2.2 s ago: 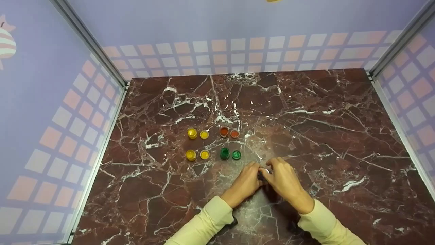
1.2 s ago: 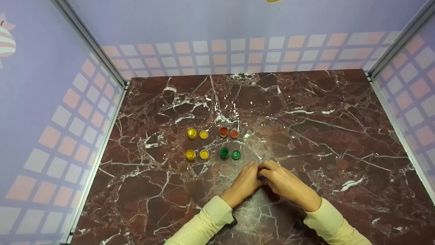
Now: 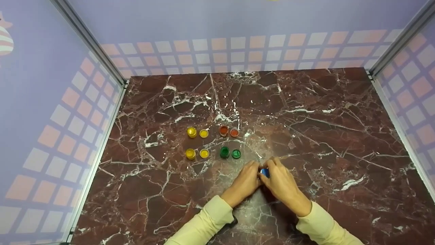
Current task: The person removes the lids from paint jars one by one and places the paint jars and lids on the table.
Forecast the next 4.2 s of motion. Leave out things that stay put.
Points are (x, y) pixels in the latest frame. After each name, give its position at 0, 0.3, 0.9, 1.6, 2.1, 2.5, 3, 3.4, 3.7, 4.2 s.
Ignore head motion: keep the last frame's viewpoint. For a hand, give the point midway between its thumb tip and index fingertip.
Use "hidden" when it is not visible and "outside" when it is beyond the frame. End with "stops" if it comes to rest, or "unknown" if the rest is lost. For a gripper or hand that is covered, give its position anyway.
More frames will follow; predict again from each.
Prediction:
right hand: (260, 168) (260, 170) (263, 175) (268, 157) (263, 166) (262, 170) (262, 171) (261, 171) (260, 173) (263, 171)

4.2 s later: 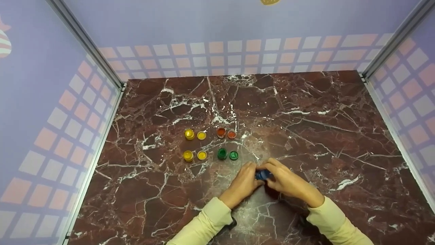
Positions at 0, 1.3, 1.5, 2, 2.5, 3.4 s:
blue paint jar: (260, 176) (260, 168) (259, 166) (255, 158) (252, 155) (253, 154)
blue jar lid: (265, 174) (274, 172) (274, 172) (275, 165) (272, 154) (261, 155)
left hand: (259, 173) (257, 166) (256, 165) (250, 156) (247, 151) (247, 151)
right hand: (261, 171) (270, 169) (270, 170) (270, 164) (269, 153) (256, 154)

